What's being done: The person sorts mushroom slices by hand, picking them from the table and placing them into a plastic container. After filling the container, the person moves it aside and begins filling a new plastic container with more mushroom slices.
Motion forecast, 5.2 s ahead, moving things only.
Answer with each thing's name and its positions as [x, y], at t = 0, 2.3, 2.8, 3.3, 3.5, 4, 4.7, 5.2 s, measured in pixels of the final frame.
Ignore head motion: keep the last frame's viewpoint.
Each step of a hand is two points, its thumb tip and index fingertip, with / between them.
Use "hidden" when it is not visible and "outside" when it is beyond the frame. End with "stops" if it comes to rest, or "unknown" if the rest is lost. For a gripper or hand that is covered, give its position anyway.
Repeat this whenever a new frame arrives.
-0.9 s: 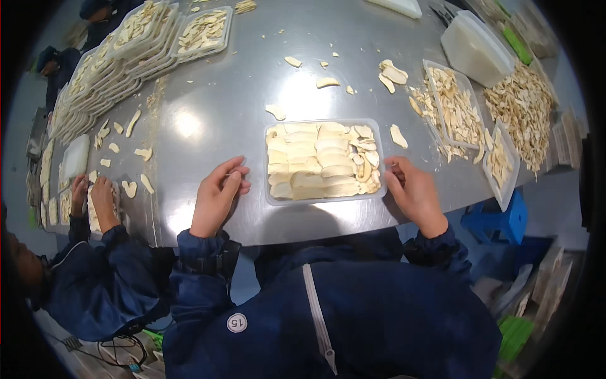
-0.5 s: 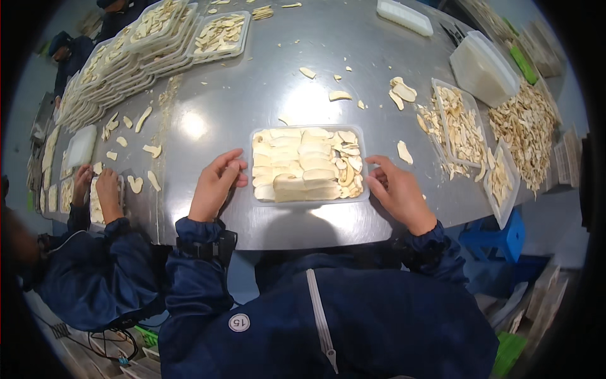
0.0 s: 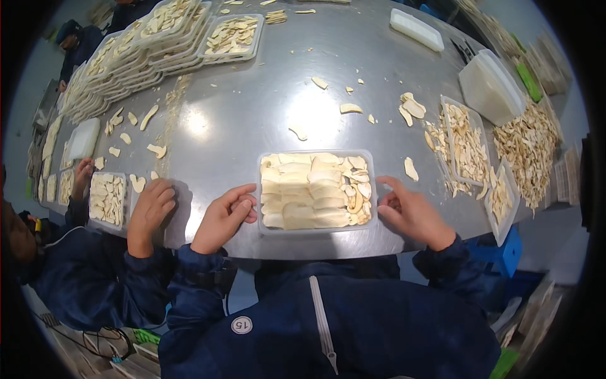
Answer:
small notched mushroom slice: [298, 133] [298, 133] [296, 132] [366, 161] [368, 161] [365, 166] [371, 167] [366, 217]
left hand: [248, 201]/[255, 189] [204, 138]/[211, 129] stops
right hand: [383, 208]/[381, 184] [367, 153]/[363, 146] [307, 134]/[313, 126] [379, 161]/[379, 155] [378, 164]/[380, 157] [374, 169]/[377, 157] [382, 167]/[381, 161] [379, 209]/[371, 205]

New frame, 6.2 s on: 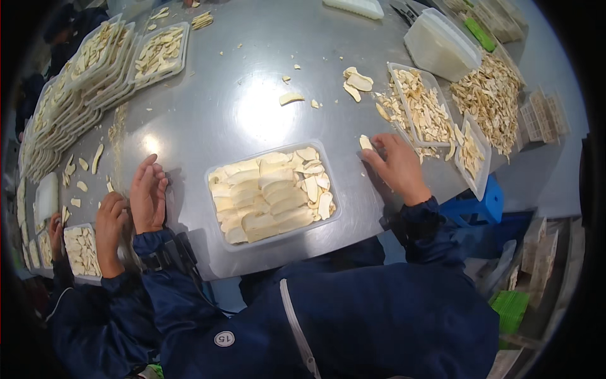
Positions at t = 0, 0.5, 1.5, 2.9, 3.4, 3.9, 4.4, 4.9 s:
arched mushroom slice: [291, 98] [291, 98] [330, 127] [299, 149] stops
broad tapered mushroom slice: [366, 144] [357, 141] hidden hidden hidden [359, 148] [355, 146] [330, 153]
right hand: [369, 152]/[377, 142] [361, 151]/[366, 141] [344, 132]/[343, 121] [313, 152]/[314, 143] [342, 132]/[343, 119] [381, 119]/[381, 112] [358, 155]/[366, 144] [340, 160]/[344, 145]

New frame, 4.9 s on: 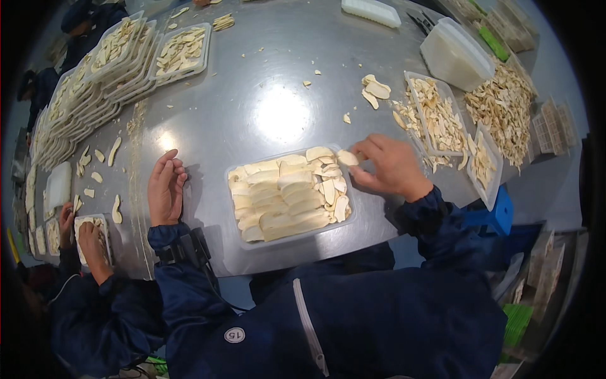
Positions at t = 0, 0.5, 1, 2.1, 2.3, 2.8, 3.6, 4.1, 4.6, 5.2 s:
broad tapered mushroom slice: [347, 158] [319, 163] stops
slender pointed mushroom slice: [370, 99] [370, 99] [368, 96] [361, 164] [361, 164] [365, 170] [358, 163] [319, 168] stops
large wide mushroom slice: [378, 90] [378, 90] [375, 90] [373, 144] stops
right hand: [357, 165]/[361, 151] [329, 171]/[330, 156] [372, 105]/[376, 89] [395, 147]/[396, 134] [382, 160]/[388, 158] [378, 180]/[382, 169] [370, 173]/[373, 165] [335, 171]/[339, 163] [358, 154]/[359, 143] [376, 157]/[385, 148]

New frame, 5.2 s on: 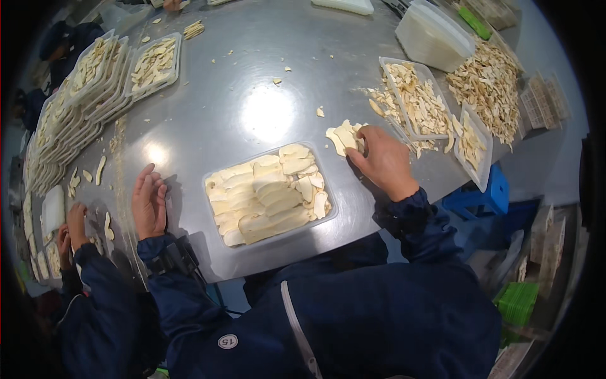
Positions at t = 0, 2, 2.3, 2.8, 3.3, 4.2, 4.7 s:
large wide mushroom slice: [348, 137] [299, 168] stops
wide curved mushroom slice: [335, 141] [335, 141] [331, 139] [346, 169] [343, 166] [336, 170] [340, 163]
right hand: [355, 148]/[363, 138] [349, 137]/[351, 132] [337, 149]/[348, 144] [357, 169]/[358, 164] [346, 175]/[349, 154] [346, 183]/[350, 162] [353, 170]/[353, 157]

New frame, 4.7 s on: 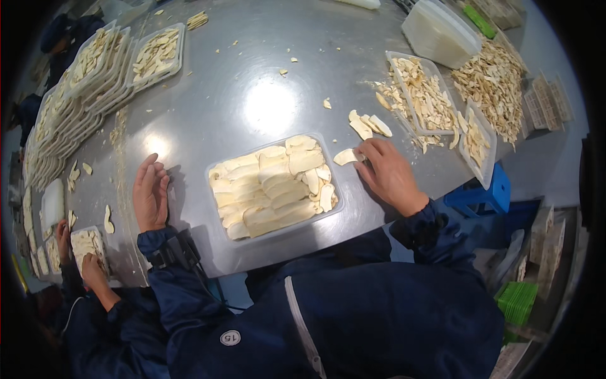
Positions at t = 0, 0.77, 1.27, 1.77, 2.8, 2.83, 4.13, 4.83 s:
wide curved mushroom slice: [347, 156] [352, 160] [347, 160] [308, 173] stops
narrow flat mushroom slice: [361, 129] [361, 129] [361, 129] [361, 129] [359, 143] [359, 143] [314, 181] [314, 181]
rectangular mushroom slice: [381, 125] [381, 125] [381, 125] [381, 125] [381, 125] [381, 125] [381, 125] [378, 139]
right hand: [360, 164]/[361, 150] [363, 171]/[364, 157] [361, 170]/[364, 157] [327, 175]/[331, 164] [371, 152]/[377, 143] [371, 154]/[377, 144] [342, 166]/[341, 150] [387, 147]/[388, 142]

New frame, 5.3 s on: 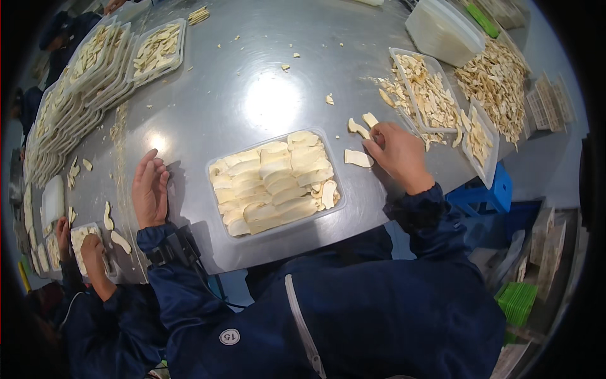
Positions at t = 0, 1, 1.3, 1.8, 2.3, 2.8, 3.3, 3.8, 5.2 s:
rectangular mushroom slice: [358, 158] [358, 158] [358, 158] [358, 158] [358, 158] [358, 158] [358, 158] [358, 158] [324, 201]
short flat mushroom slice: [371, 120] [323, 175] [317, 183] [318, 185] [318, 185] [318, 185] hidden hidden hidden
thin curved mushroom slice with knobbed tip: [359, 129] [359, 129] [359, 129] [359, 129] [360, 133] [354, 136] [317, 192] [317, 191] [317, 187]
right hand: [369, 141]/[378, 136] [340, 183]/[338, 166] [335, 188]/[330, 173] [372, 140]/[376, 133] [370, 142]/[377, 135] [367, 147]/[373, 139] [336, 193]/[339, 183] [334, 193]/[338, 180] [340, 203]/[338, 189]

